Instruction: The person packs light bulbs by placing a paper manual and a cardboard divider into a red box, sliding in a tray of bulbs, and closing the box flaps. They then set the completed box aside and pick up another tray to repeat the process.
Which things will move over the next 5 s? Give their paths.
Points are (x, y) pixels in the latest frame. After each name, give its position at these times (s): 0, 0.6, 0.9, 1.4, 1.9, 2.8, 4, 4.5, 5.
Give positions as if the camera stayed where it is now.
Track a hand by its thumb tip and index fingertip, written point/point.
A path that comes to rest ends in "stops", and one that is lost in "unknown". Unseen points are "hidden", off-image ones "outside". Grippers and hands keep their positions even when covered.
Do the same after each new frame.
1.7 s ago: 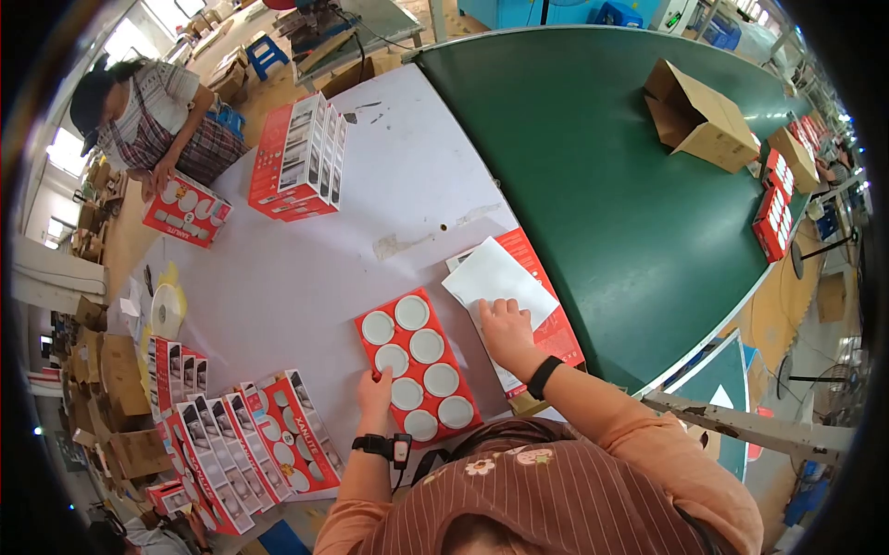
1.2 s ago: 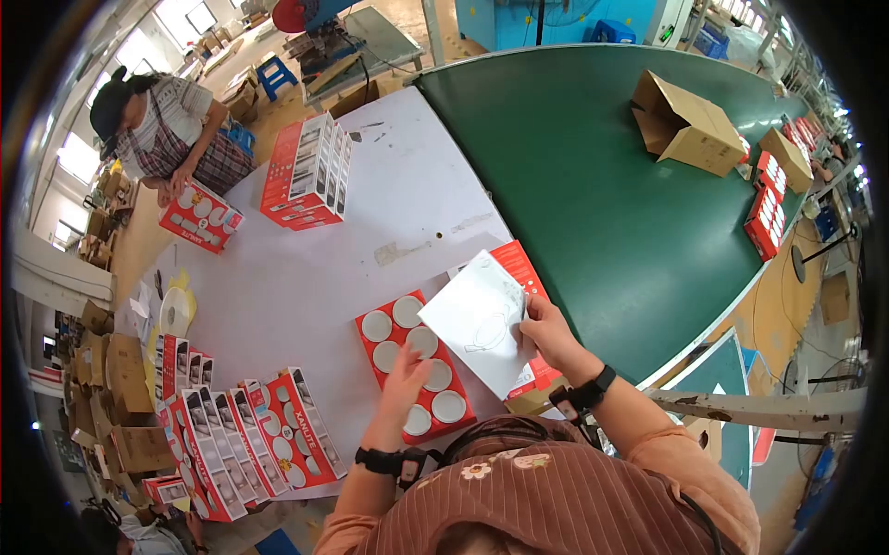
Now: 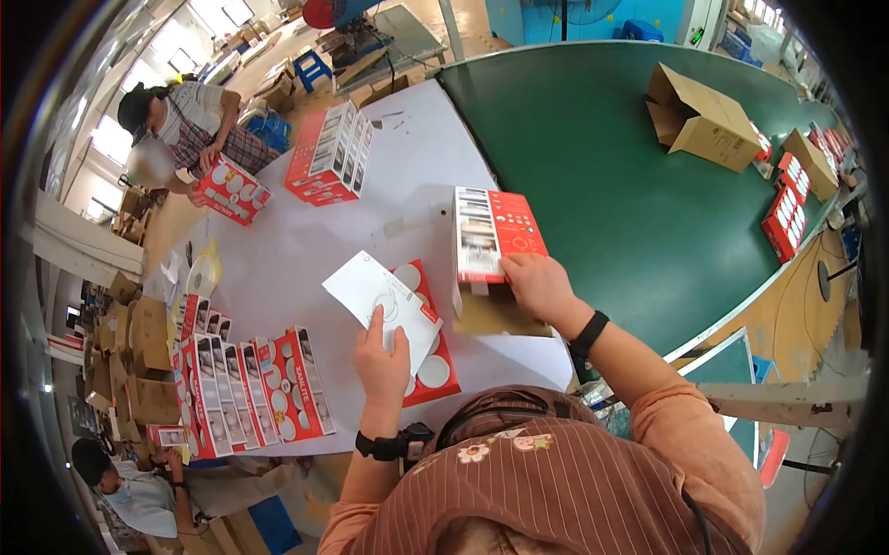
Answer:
white paper manual: (382, 305) (421, 214) (438, 206) (432, 198) (396, 232) (453, 256) (363, 238) (320, 375) (372, 377)
red Xanlite bulb box: (497, 250) (484, 278) (490, 269) (491, 276) (468, 279) (484, 310) (497, 229) (485, 217) (485, 217)
left hand: (398, 331)/(379, 308) (485, 296)/(460, 258) (440, 259)/(452, 251) (442, 253)/(436, 231) (429, 296)/(409, 252) (433, 299)/(427, 302) (351, 264)/(340, 237) (316, 353)/(327, 346) (370, 352)/(384, 355)
right hand: (516, 280)/(513, 272) (520, 272)/(524, 278) (542, 276)/(537, 286) (549, 234)/(553, 239) (528, 248)/(534, 261) (535, 250)/(523, 241) (513, 274)/(511, 269) (479, 331)/(477, 320) (421, 335)/(436, 329)

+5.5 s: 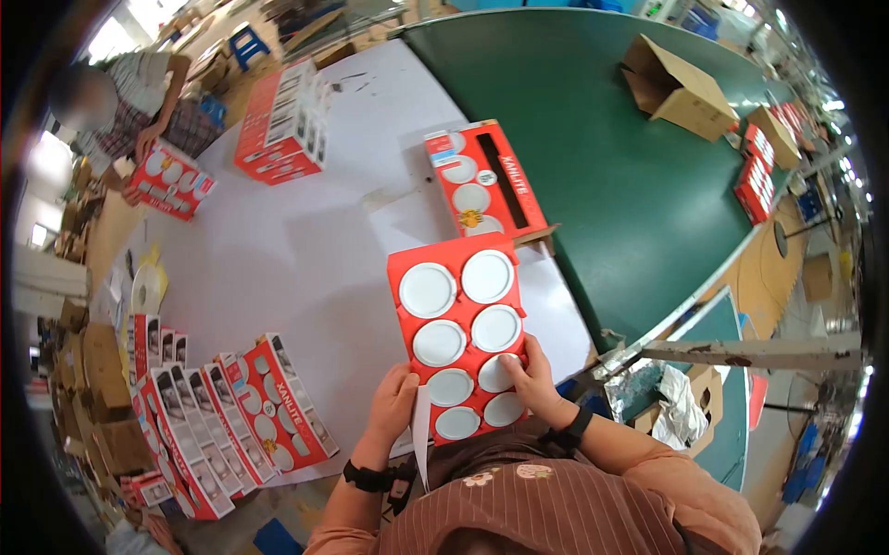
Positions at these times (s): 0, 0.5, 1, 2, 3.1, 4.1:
white paper manual: (421, 433) (485, 401) (468, 369) (475, 320) (463, 312) (469, 305)
red tray of eight bulbs: (463, 337) (534, 345) (524, 347) (521, 296) (532, 274) (532, 274)
left hand: (410, 374)/(417, 372) (496, 354)/(487, 359) (473, 323)/(468, 320) (463, 278)/(463, 281) (451, 266)/(436, 261) (454, 258)/(451, 258)
right hand: (501, 359)/(510, 335) (557, 360)/(563, 350) (539, 294)/(562, 273) (534, 244)/(545, 226) (539, 230)/(536, 237) (543, 239)/(547, 246)

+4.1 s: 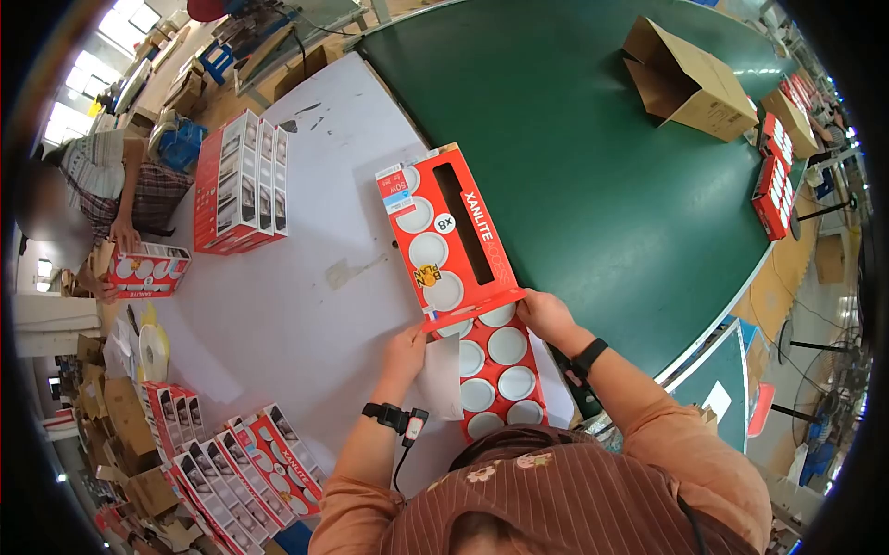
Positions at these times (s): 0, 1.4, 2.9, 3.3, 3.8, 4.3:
white paper manual: (442, 377) (440, 429) (443, 475) (441, 488) (409, 491) (408, 484)
red Xanlite bulb box: (450, 236) (455, 284) (479, 353) (486, 369) (499, 385) (503, 407)
red tray of eight bulbs: (496, 368) (496, 368) (496, 368) (508, 387) (509, 433) (511, 432)
left hand: (422, 332)/(421, 326) (434, 377)/(434, 369) (455, 440)/(452, 436) (460, 462)/(457, 458) (406, 429)/(405, 431) (412, 422)/(417, 414)
right hand: (519, 301)/(525, 305) (535, 337)/(535, 338) (555, 411)/(559, 410) (562, 432)/(564, 431) (606, 375)/(605, 375) (614, 381)/(619, 365)

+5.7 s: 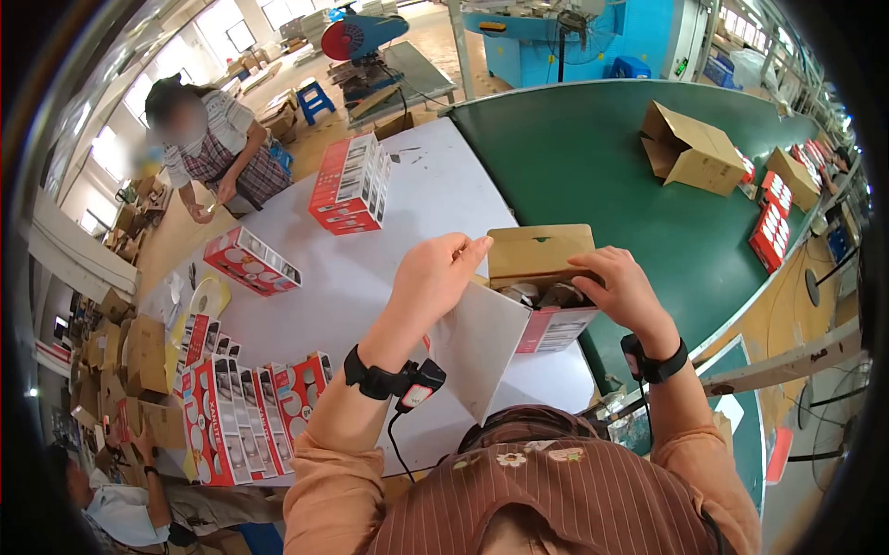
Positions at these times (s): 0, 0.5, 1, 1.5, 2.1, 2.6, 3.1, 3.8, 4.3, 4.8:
white paper manual: (476, 344) (467, 248) (538, 263) (633, 254) (539, 288) (531, 292) (531, 280) hidden hidden hidden
red Xanlite bulb box: (545, 294) (595, 266) (595, 266) (548, 309) (543, 312) (537, 306) (540, 313) (541, 302) (539, 297) (527, 310)
red tray of eight bulbs: (545, 296) (609, 292) hidden hidden hidden hidden hidden hidden hidden hidden
left hand: (485, 242)/(471, 263) (459, 190)/(460, 220) (476, 252)/(476, 254) (527, 293)/(532, 292) (519, 335)/(521, 314) (517, 336)/(520, 316) (518, 338)/(520, 317) (525, 331)/(523, 315) (534, 326)/(527, 320) (401, 351)/(391, 338)
right hand: (580, 282)/(576, 262) (527, 354)/(510, 332) (654, 270)/(655, 211) (652, 252)/(646, 216) (580, 289)/(562, 270) (570, 298)/(562, 288) (585, 294)/(587, 289) (586, 298)/(583, 288) (565, 322)/(553, 305) (567, 318)/(553, 306)

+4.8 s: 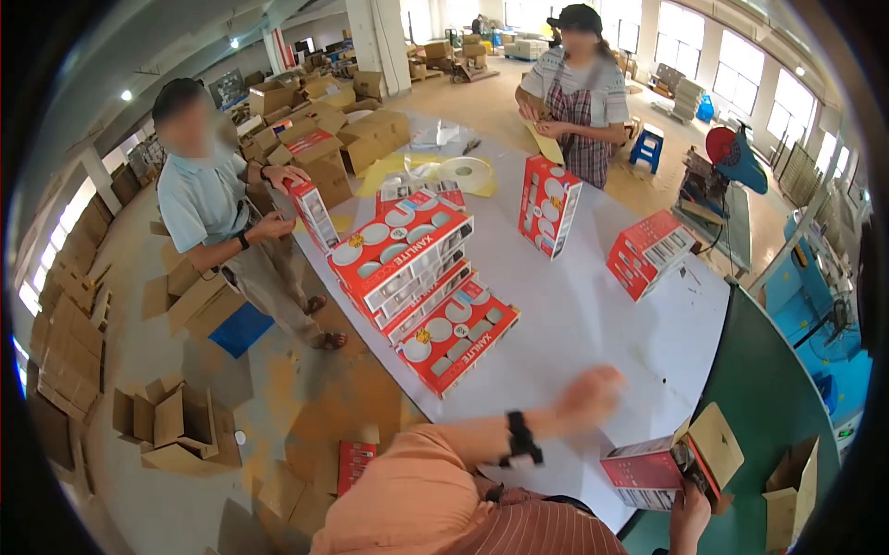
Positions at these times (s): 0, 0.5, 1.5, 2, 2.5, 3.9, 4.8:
red Xanlite bulb box: (671, 465) (682, 464) (694, 468) (694, 465) (694, 468) (703, 470) (704, 473)
left hand: (608, 399)/(616, 386) (570, 378)/(564, 357) (684, 450)/(688, 441) (687, 437)/(689, 432) (677, 440)/(687, 439) (667, 464)/(703, 448) (672, 468)/(702, 452)
right hand: (681, 494)/(685, 480) (684, 491)/(688, 479) (721, 470)/(718, 473) (706, 482)/(709, 469) (705, 488)/(713, 469) (682, 489)/(695, 481) (688, 479)/(682, 483)

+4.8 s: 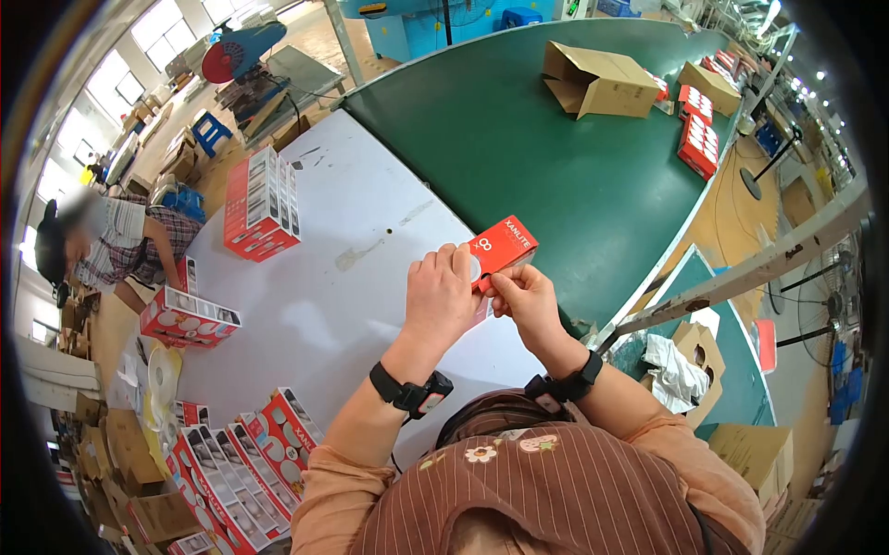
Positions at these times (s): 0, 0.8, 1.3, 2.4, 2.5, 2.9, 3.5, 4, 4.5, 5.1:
left hand: (471, 290)/(464, 248) (476, 291)/(464, 255) (480, 287)/(465, 255) (491, 294)/(483, 249) (494, 294)/(487, 250) (488, 284)/(487, 252) (490, 301)/(484, 251) (493, 300)/(483, 258) (499, 304)/(489, 259) (492, 306)/(489, 261)
right hand: (494, 273)/(497, 279) (497, 277)/(500, 281) (505, 294)/(493, 285) (505, 277)/(504, 278) (506, 277)/(506, 280) (498, 275)/(502, 274) (505, 290)/(505, 278) (503, 285)/(506, 285) (509, 281)/(510, 287) (510, 285)/(513, 289)

